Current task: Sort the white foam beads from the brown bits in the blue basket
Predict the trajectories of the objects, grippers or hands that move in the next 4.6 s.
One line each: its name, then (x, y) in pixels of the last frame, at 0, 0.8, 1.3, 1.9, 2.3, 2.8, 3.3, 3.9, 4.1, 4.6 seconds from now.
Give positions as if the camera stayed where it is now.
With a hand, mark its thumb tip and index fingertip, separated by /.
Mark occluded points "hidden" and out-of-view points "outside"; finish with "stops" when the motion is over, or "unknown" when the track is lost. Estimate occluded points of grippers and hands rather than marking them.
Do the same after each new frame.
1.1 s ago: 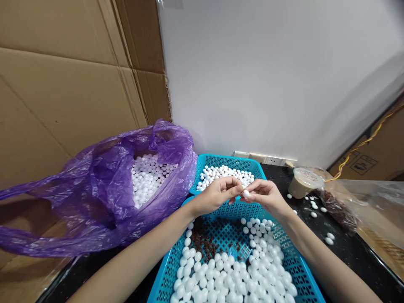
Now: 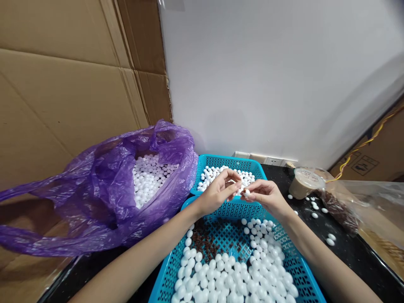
white foam bead: hidden hidden hidden hidden hidden (247, 229) (243, 229) (255, 187) (252, 178) (248, 182)
left hand: (241, 186)/(240, 184) (242, 190)/(241, 192) (233, 216)/(236, 220) (219, 218)/(218, 220) (219, 229)/(216, 227) (212, 216)/(217, 226) (217, 223)/(220, 226) (246, 196)/(246, 198) (245, 185)/(244, 189) (240, 184)/(242, 185)
right hand: (248, 198)/(247, 191) (241, 194)/(241, 192) (243, 215)/(244, 220) (241, 222)/(243, 225) (245, 230)/(242, 226) (249, 235)/(244, 230) (247, 237)/(244, 229) (255, 187)/(252, 187) (256, 179)/(251, 179) (251, 182)/(249, 181)

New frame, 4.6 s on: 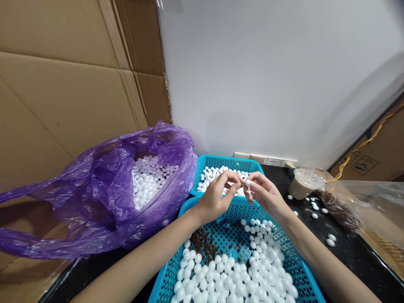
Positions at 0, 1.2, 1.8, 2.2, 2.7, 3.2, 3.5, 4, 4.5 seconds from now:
left hand: (239, 185)/(241, 186) (242, 190)/(243, 191) (242, 191)/(244, 192) (243, 191)/(244, 193) (244, 190)/(244, 193) (244, 191)/(241, 189) (242, 190)/(242, 184) (235, 184)/(236, 173) (230, 225)/(236, 229)
right hand: (251, 183)/(248, 182) (251, 189)/(247, 187) (249, 191)/(248, 188) (249, 193)/(248, 188) (249, 193)/(248, 188) (248, 193)/(247, 188) (247, 192)/(245, 186) (249, 185)/(250, 178) (245, 186)/(245, 182)

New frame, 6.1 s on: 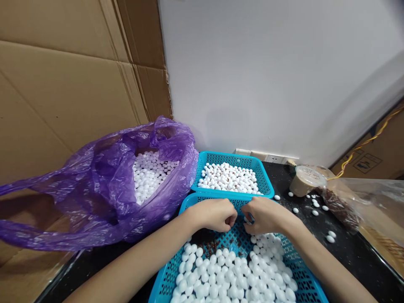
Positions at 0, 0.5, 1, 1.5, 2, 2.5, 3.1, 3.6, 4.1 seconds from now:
white foam bead: hidden (245, 226) (241, 226) (241, 198) (251, 180) (251, 183) (250, 185) (249, 185) (249, 179)
left hand: (226, 226)/(229, 230) (227, 228)/(230, 233) (247, 189)/(247, 190) (239, 181)/(240, 180) (249, 192)/(249, 191) (248, 192)/(249, 192) (248, 192)/(246, 191) (246, 192)/(245, 191) (246, 191)/(241, 188)
right hand: (249, 225)/(251, 223) (248, 231)/(245, 227) (243, 232)/(239, 229) (245, 201)/(240, 195) (252, 183)/(250, 179) (251, 186)/(250, 181) (252, 188)/(252, 182) (250, 188)/(250, 183) (251, 182)/(248, 177)

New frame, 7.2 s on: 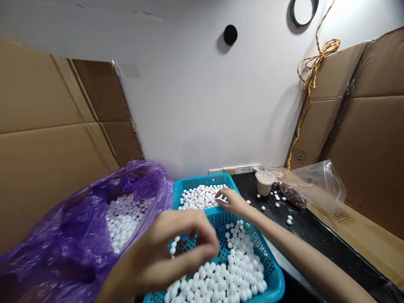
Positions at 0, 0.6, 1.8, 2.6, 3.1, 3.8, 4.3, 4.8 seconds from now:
left hand: (196, 253)/(203, 243) (204, 240)/(201, 235) (210, 242)/(210, 241) (216, 253)/(213, 250) (210, 256)/(211, 253) (210, 258)/(213, 253) (206, 250)/(211, 249) (214, 254)/(212, 253)
right hand: (218, 200)/(216, 200) (222, 234)/(221, 232) (222, 245)/(225, 250) (228, 249)/(227, 254) (229, 253)/(224, 253) (231, 258)/(227, 252) (224, 242)/(224, 241) (224, 241)/(224, 241)

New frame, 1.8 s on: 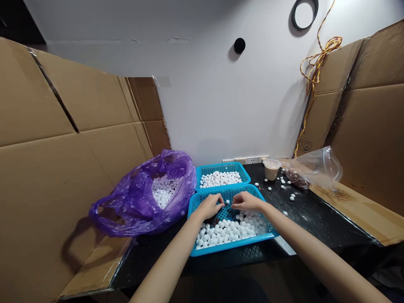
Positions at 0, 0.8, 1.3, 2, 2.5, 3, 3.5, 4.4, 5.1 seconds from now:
left hand: (224, 205)/(223, 205) (228, 210)/(226, 210) (224, 212)/(225, 212) (224, 213)/(226, 212) (221, 209)/(224, 209) (226, 211)/(225, 212) (226, 210)/(226, 212) (231, 198)/(229, 198) (231, 198)/(230, 197)
right hand: (233, 207)/(235, 210) (237, 209)/(237, 213) (238, 211)/(234, 211) (239, 215)/(236, 212) (234, 204)/(234, 205) (234, 204)/(234, 205) (233, 203)/(234, 203) (234, 192)/(230, 191) (235, 192)/(229, 193)

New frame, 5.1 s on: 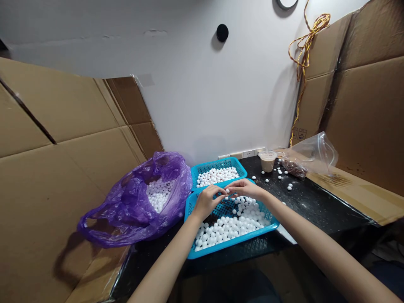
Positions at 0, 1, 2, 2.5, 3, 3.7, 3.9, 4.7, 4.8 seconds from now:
white foam bead: (227, 190) (228, 190) (227, 191) (229, 188) (231, 188) (237, 176) hidden hidden hidden
left hand: (227, 196)/(226, 195) (228, 194)/(229, 189) (228, 193)/(229, 192) (227, 196)/(228, 187) (224, 200)/(226, 199) (223, 201)/(225, 201) (223, 200)/(225, 201) (222, 208)/(226, 206) (223, 208)/(226, 207)
right hand: (230, 189)/(225, 191) (231, 188)/(227, 188) (230, 190)/(227, 190) (231, 188)/(228, 184) (230, 191)/(230, 187) (235, 176)/(235, 174) (235, 176)/(232, 173) (230, 194)/(231, 195) (229, 195)/(231, 196)

